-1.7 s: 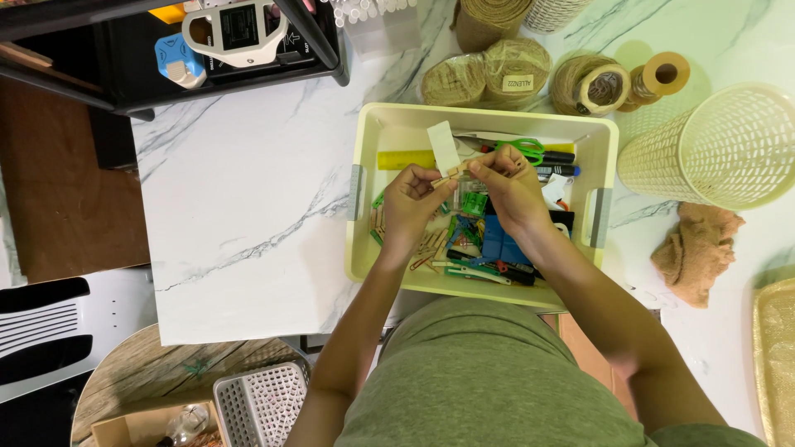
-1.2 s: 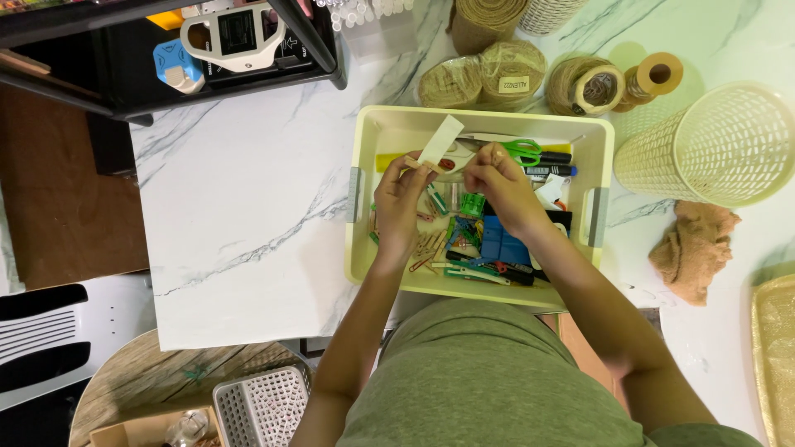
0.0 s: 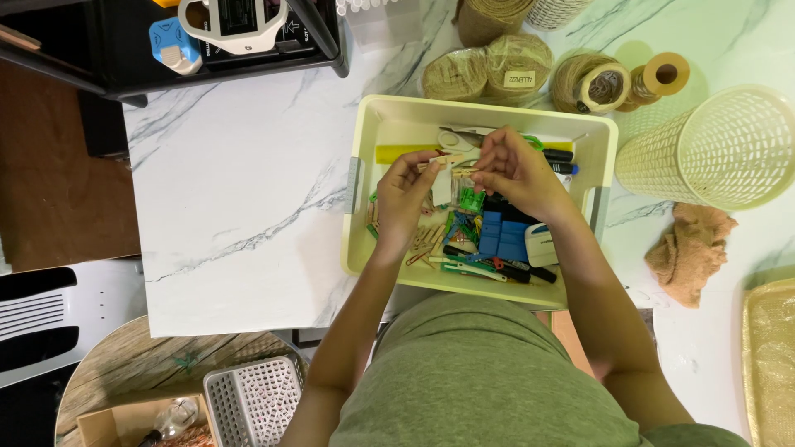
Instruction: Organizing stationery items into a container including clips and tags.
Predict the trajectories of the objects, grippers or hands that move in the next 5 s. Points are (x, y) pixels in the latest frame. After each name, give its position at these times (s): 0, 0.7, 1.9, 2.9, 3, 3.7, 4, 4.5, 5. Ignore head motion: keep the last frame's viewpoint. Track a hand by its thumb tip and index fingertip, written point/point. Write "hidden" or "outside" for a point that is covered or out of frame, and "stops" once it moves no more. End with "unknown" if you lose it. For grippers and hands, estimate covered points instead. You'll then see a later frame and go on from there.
white paper strip: (441, 184) (453, 192) (412, 154) (411, 131) (418, 134) (451, 146) (455, 146) (449, 147) (448, 149)
small wooden clothespin: (467, 171) (460, 176) (389, 149) (392, 159) (399, 160) (426, 172) (427, 172) (426, 175) (424, 178)
left hand: (436, 166)/(436, 156) (449, 173)/(449, 161) (387, 156)/(391, 148) (402, 155)/(399, 145) (411, 157)/(406, 144) (441, 171)/(435, 152) (445, 172)/(439, 151) stops
right hand: (477, 176)/(485, 154) (475, 180)/(497, 161) (423, 243)/(409, 229) (459, 176)/(457, 166) (462, 172)/(462, 163) (474, 164)/(495, 160) (472, 166)/(494, 161) (468, 170)/(473, 160) (464, 173)/(465, 163)

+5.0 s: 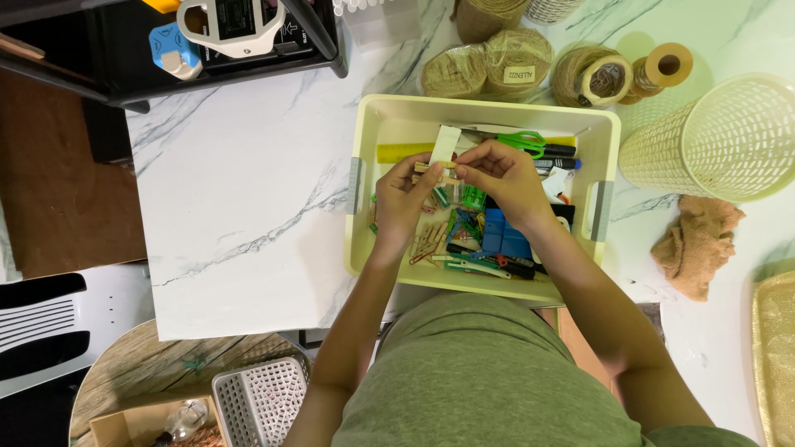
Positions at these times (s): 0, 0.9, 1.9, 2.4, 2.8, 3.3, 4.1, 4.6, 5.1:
small wooden clothespin: (421, 178) (421, 175) (418, 173) hidden hidden hidden (432, 169) (440, 176) (434, 174)
left hand: (438, 168)/(437, 155) (439, 166)/(439, 159) (435, 167)/(428, 147) (433, 163)/(430, 141) (436, 166)/(442, 153) (442, 170)/(442, 162) (434, 168)/(429, 139) stops
right hand: (462, 172)/(462, 162) (462, 172)/(460, 163) (459, 174)/(458, 164) (469, 172)/(477, 165) (469, 165)/(474, 167) (463, 174)/(474, 175) (472, 170)/(494, 164) (470, 171)/(495, 166) (466, 171)/(487, 168)

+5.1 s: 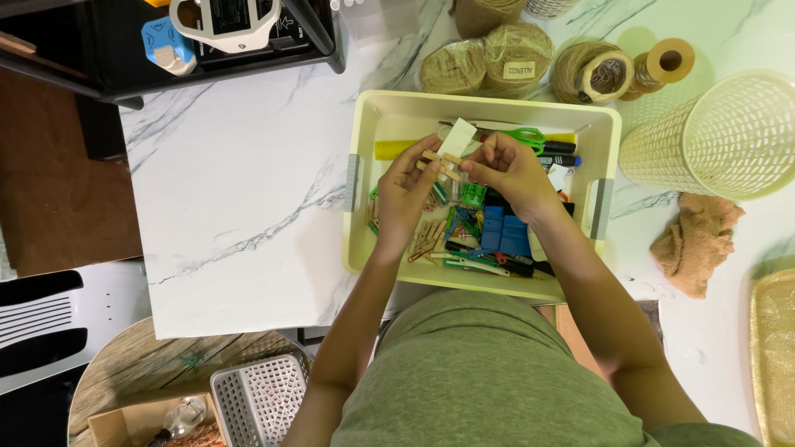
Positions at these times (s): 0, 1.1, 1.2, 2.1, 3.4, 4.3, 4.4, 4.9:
white paper strip: (456, 142) (410, 160) (414, 162) (433, 170) (442, 173) (437, 171) (440, 172) (446, 172)
small wooden clothespin: (436, 169) (378, 154) (383, 155) (434, 137) (440, 142) stops
small wooden clothespin: (446, 158) (392, 151) (396, 151) (429, 151) (436, 155) (439, 151) stops
small wooden clothespin: hidden (411, 209) (410, 206) (455, 165) (450, 170) (446, 165) (450, 164) (455, 164)
left hand: (438, 164)/(435, 136) (394, 162)/(388, 143) (399, 163)/(392, 143) (421, 168)/(413, 135) (432, 173)/(422, 140) (423, 168)/(406, 160) (426, 169)/(417, 155) (428, 175)/(426, 163)
right hand: (469, 166)/(489, 163) (422, 243)/(422, 237) (426, 233)/(421, 223) (471, 162)/(486, 155) (468, 164)/(493, 163) (461, 170)/(464, 144) (455, 180)/(457, 140) (457, 178)/(458, 138)

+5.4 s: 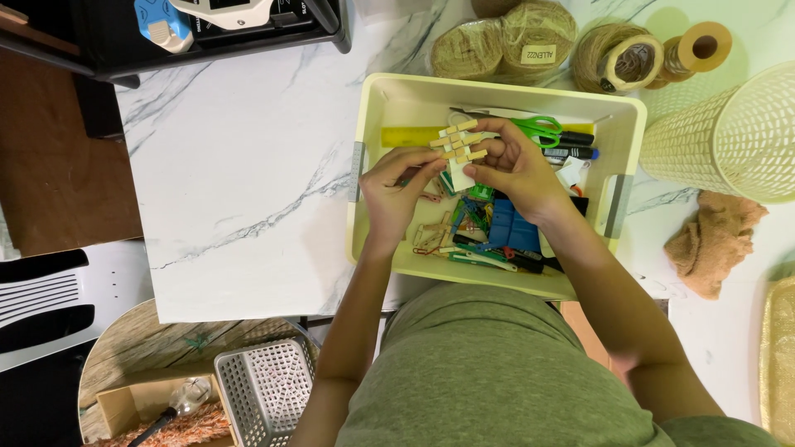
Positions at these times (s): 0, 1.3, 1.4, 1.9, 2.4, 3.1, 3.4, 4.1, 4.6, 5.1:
white paper strip: (458, 165) (471, 168) (472, 168) (466, 167) (460, 172) (442, 148) (425, 133) (412, 139) (428, 135) (412, 136)
small wooden clothespin: (458, 128) (470, 134) (470, 133) (464, 136) (453, 143) (413, 125) (392, 124) (375, 141) (393, 155) (379, 161)
small wooden clothespin: (458, 142) (468, 148) (467, 148) (460, 150) (457, 157) (425, 133) (405, 130) (387, 136) (406, 150) (392, 154)
small wooden clothespin: (468, 156) (474, 161) (475, 161) (471, 163) (464, 168) (435, 141) (416, 131) (401, 136) (417, 141) (401, 141)
small wooden clothespin: hidden hidden hidden hidden hidden hidden (424, 194) (446, 176) (444, 167) (439, 163)
left hand: (439, 163)/(437, 151) (453, 174)/(454, 164) (454, 175)/(454, 164) (446, 164)/(428, 149) (441, 158)/(435, 150) (409, 140)/(408, 118) (389, 141)/(397, 121) (392, 140)/(390, 119) (436, 167)/(411, 129) (426, 159)/(395, 131)
right hand: (470, 171)/(472, 128) (495, 136)/(486, 143) (496, 136)/(487, 143) (490, 140)/(480, 148) (480, 147)/(472, 154) (471, 147)/(463, 143) (437, 217)/(430, 204) (448, 185)/(455, 172) (454, 175)/(456, 179) (456, 172)/(455, 174)

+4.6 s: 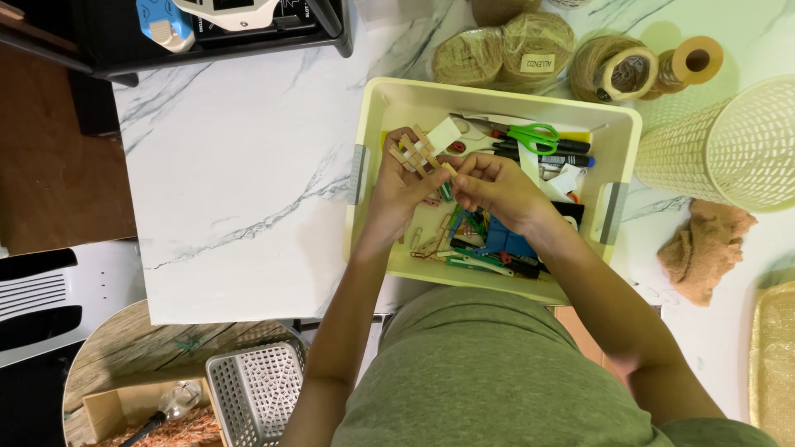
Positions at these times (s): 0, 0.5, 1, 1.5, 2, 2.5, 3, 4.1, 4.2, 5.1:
white paper strip: (436, 139) (420, 140) (424, 144) (432, 145) (426, 139) (434, 139) (436, 142) (457, 149) stops
small wooden clothespin: (401, 158) (387, 163) (388, 165) (398, 163) (390, 155) (398, 155) (416, 166) (439, 175) stops
small wooden clothespin: (414, 153) (399, 157) (402, 158) (411, 157) (403, 149) (403, 147) (420, 160) (443, 166) stops
small wooden clothespin: (425, 144) (409, 144) (413, 148) (422, 148) (415, 141) (413, 141) (424, 154) (446, 160) stops
small wooden clothespin: (450, 171) (446, 167) (450, 168) (451, 170) (477, 161) (462, 166) (462, 151) (465, 157) (465, 157) (461, 153)
left hand: (444, 170)/(419, 132) (434, 163)/(403, 134) (440, 166)/(406, 142) (448, 169)/(418, 143) (415, 148)/(411, 132) (424, 150)/(414, 134) (438, 159)/(425, 140) (460, 172)/(444, 151) (459, 172)/(444, 152) (455, 168)/(441, 147)
right hand: (460, 180)/(461, 183) (463, 176)/(461, 178) (457, 184)/(459, 177) (460, 180)/(458, 180) (484, 157)/(484, 146) (471, 170)/(467, 154) (483, 157)/(476, 146) (482, 158)/(476, 149) (481, 158)/(475, 149) (480, 155)/(467, 149)

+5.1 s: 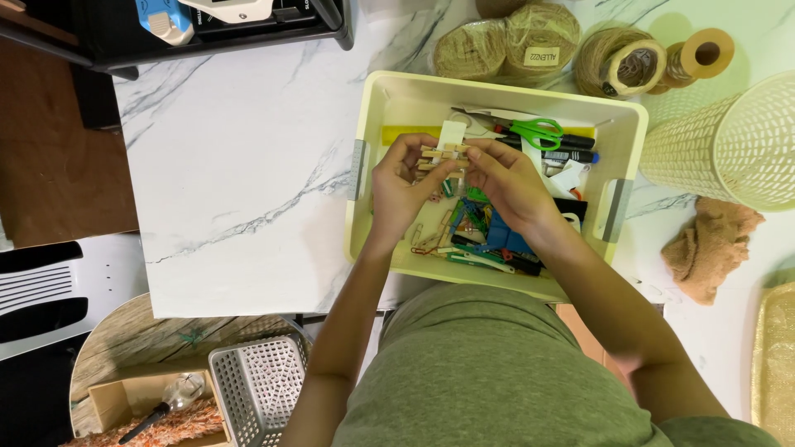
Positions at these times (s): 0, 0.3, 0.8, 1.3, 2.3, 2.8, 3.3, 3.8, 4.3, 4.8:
white paper strip: (450, 140) (450, 142) (453, 143) (449, 141) (411, 139) (408, 135) (412, 138) (415, 140) (426, 132) (432, 137)
small wooden clothespin: (431, 168) (410, 162) (424, 169) (409, 154) (374, 145) (377, 142) (378, 133) (381, 132) (411, 127) (415, 131)
small wooden clothespin: (441, 161) (423, 154) (433, 160) (422, 148) (384, 140) (385, 136) (390, 132) (393, 130) (425, 128) (431, 131)
small wooden clothespin: (439, 154) (434, 145) (439, 153) (435, 144) (395, 137) (393, 133) (398, 133) (401, 131) (438, 130) (445, 133)
small wooden clothespin: (457, 149) (452, 153) (450, 154) (449, 155) (411, 154) (410, 148) (405, 129) (407, 131) hidden hidden
small wooden clothespin: hidden hidden hidden hidden (421, 194) (421, 194) (436, 180) (453, 163) (465, 151) (457, 159)
left hand: (451, 165)/(436, 143) (440, 156)/(426, 127) (418, 141)/(425, 123) (435, 154)/(427, 123) (401, 144)/(391, 111) (397, 144)/(392, 113) (411, 148)/(394, 106) (412, 150)/(399, 121) (430, 156)/(437, 143) (448, 163)/(451, 148)
right hand: (476, 152)/(463, 145) (468, 162)/(460, 164) (464, 165)/(460, 170) (464, 166)/(460, 170) (429, 214)/(421, 209) (445, 221)/(437, 217) (437, 232)/(438, 227) (470, 173)/(469, 159) (479, 162)/(480, 153) (473, 168)/(469, 159)

